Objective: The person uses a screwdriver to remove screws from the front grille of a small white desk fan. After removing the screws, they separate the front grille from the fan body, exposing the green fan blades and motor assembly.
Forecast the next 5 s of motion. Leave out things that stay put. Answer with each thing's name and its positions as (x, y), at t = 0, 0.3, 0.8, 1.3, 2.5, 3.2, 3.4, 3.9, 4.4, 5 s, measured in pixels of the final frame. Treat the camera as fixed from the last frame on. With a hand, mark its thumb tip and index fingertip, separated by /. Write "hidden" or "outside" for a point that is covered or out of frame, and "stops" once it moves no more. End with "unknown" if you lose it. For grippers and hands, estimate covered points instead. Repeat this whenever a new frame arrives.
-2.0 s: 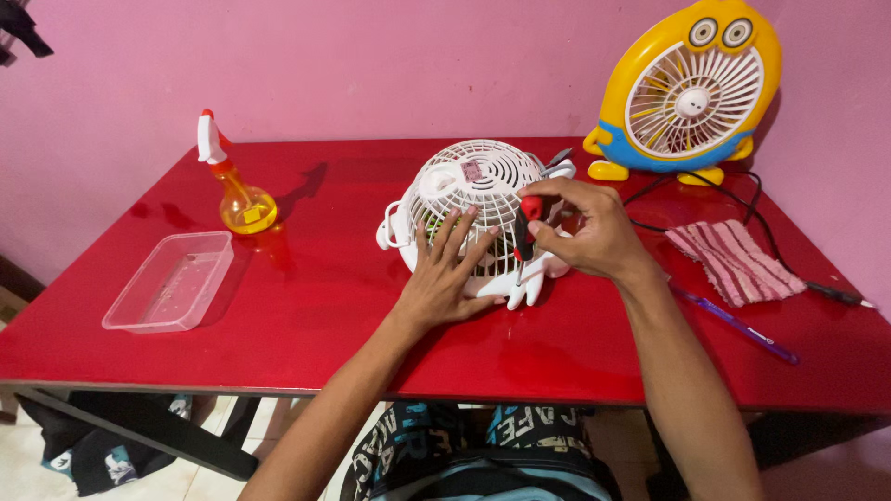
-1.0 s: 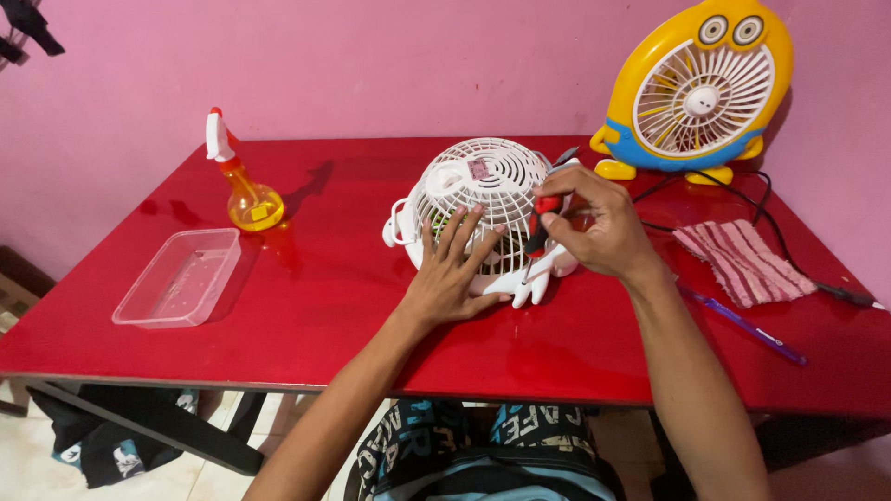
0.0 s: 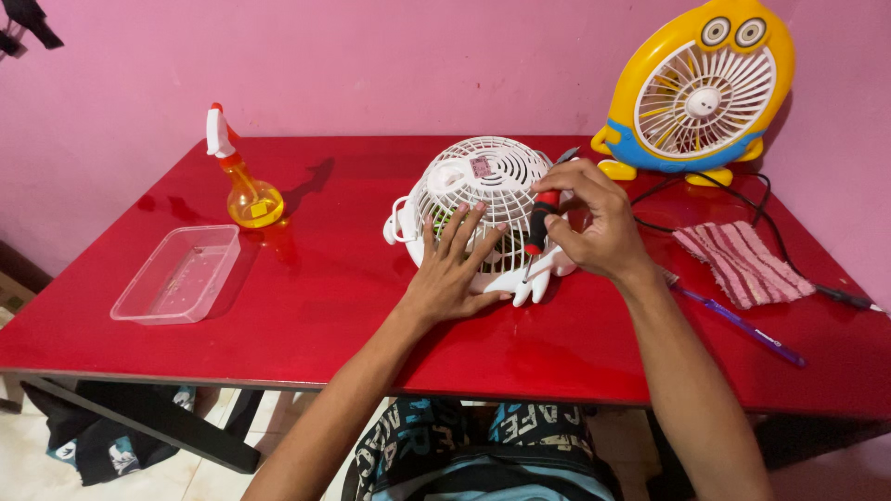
right hand: (551, 218)/(540, 192) (536, 209)/(553, 191) (544, 206)/(565, 196) (535, 210)/(558, 178) (534, 216)/(555, 191) (536, 216)/(547, 183) (533, 213)/(560, 192) (533, 216)/(553, 183) (534, 217)/(547, 184) (532, 214)/(555, 188)

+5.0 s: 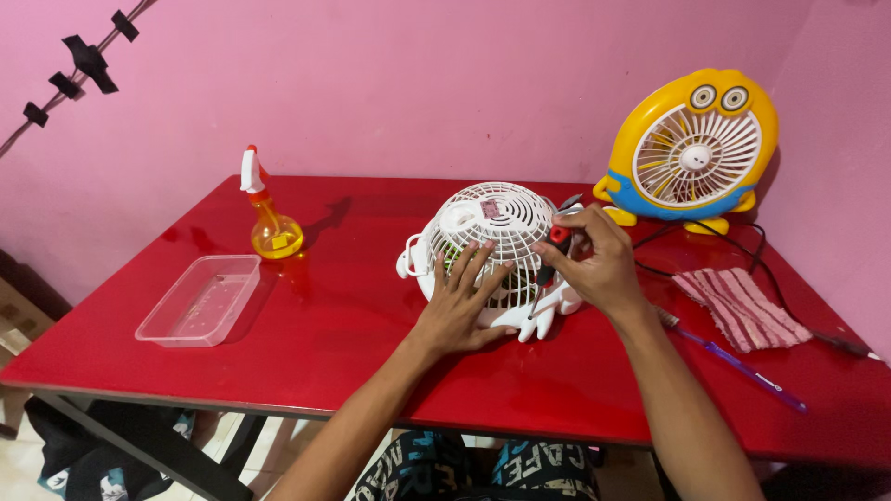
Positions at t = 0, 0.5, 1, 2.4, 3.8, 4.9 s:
right hand: (536, 248)/(557, 225) (534, 250)/(553, 219) (548, 245)/(553, 216) (541, 243)/(556, 216) (540, 243)/(555, 219) (554, 239)/(562, 215)

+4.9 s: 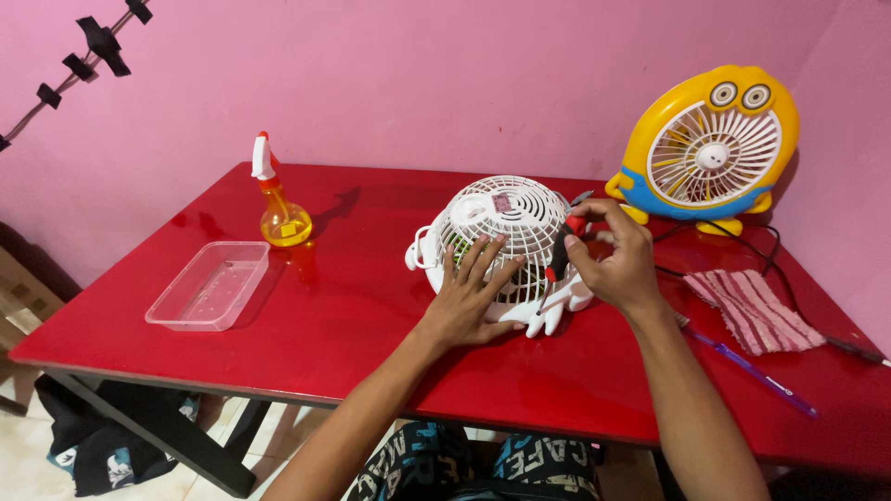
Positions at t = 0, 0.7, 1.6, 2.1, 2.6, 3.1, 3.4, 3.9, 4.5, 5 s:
left hand: (520, 327)/(518, 259) (520, 328)/(518, 258) (520, 328)/(519, 259) (522, 328)/(520, 259) (517, 324)/(515, 255) (502, 311)/(501, 246) (447, 311)/(418, 246) (269, 308)/(161, 255) (265, 323)/(148, 266) (305, 255)/(194, 194)

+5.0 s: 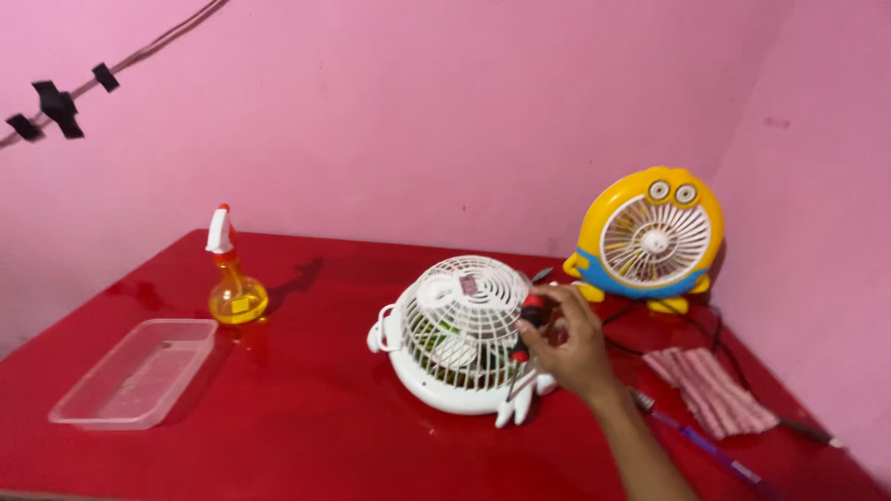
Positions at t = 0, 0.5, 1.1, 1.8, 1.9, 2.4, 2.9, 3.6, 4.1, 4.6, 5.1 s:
red and black screwdriver: (525, 337) (526, 336) (525, 342) (527, 339) (533, 337) (532, 336) (537, 340) (549, 327) (554, 327) (548, 327) (556, 320)
small white desk fan: (462, 334) (462, 334) (462, 334) (473, 327) (473, 322) (474, 325) (476, 324) (477, 316) (480, 316) (479, 322) (465, 324)
left hand: (273, 335)/(164, 274) (330, 364)/(233, 313) (428, 366)/(415, 285) (426, 401)/(409, 298) (428, 400)/(408, 299) (427, 400)/(409, 299) (429, 402)/(409, 301) (443, 413)/(413, 309) (432, 407)/(428, 311) (430, 399)/(430, 309) (442, 400)/(434, 311)
right hand: (520, 323)/(534, 289) (527, 325)/(534, 293) (520, 334)/(540, 304) (535, 326)/(539, 301) (527, 319)/(551, 301) (529, 318)/(545, 295) (539, 320)/(558, 289) (555, 309)/(569, 290) (554, 307)/(569, 290) (538, 316)/(550, 283) (556, 300)/(581, 278)

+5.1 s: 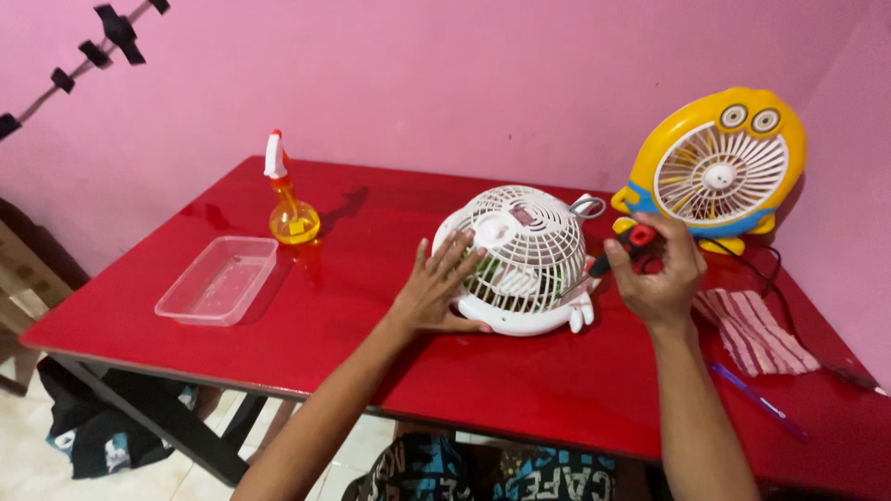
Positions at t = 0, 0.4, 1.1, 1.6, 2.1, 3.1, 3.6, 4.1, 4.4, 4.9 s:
red and black screwdriver: (610, 260) (599, 264) (557, 280) (548, 261) (558, 272) stops
left hand: (485, 334)/(480, 247) (494, 327)/(488, 245) (492, 325)/(497, 257) stops
right hand: (612, 239)/(643, 215) (600, 243)/(631, 217) (550, 267)/(576, 235) (535, 250)/(571, 223) (561, 242)/(589, 237) (560, 254)/(580, 242) (552, 255)/(580, 238) (559, 259)/(581, 236) (548, 260)/(574, 234) (563, 254)/(585, 234)

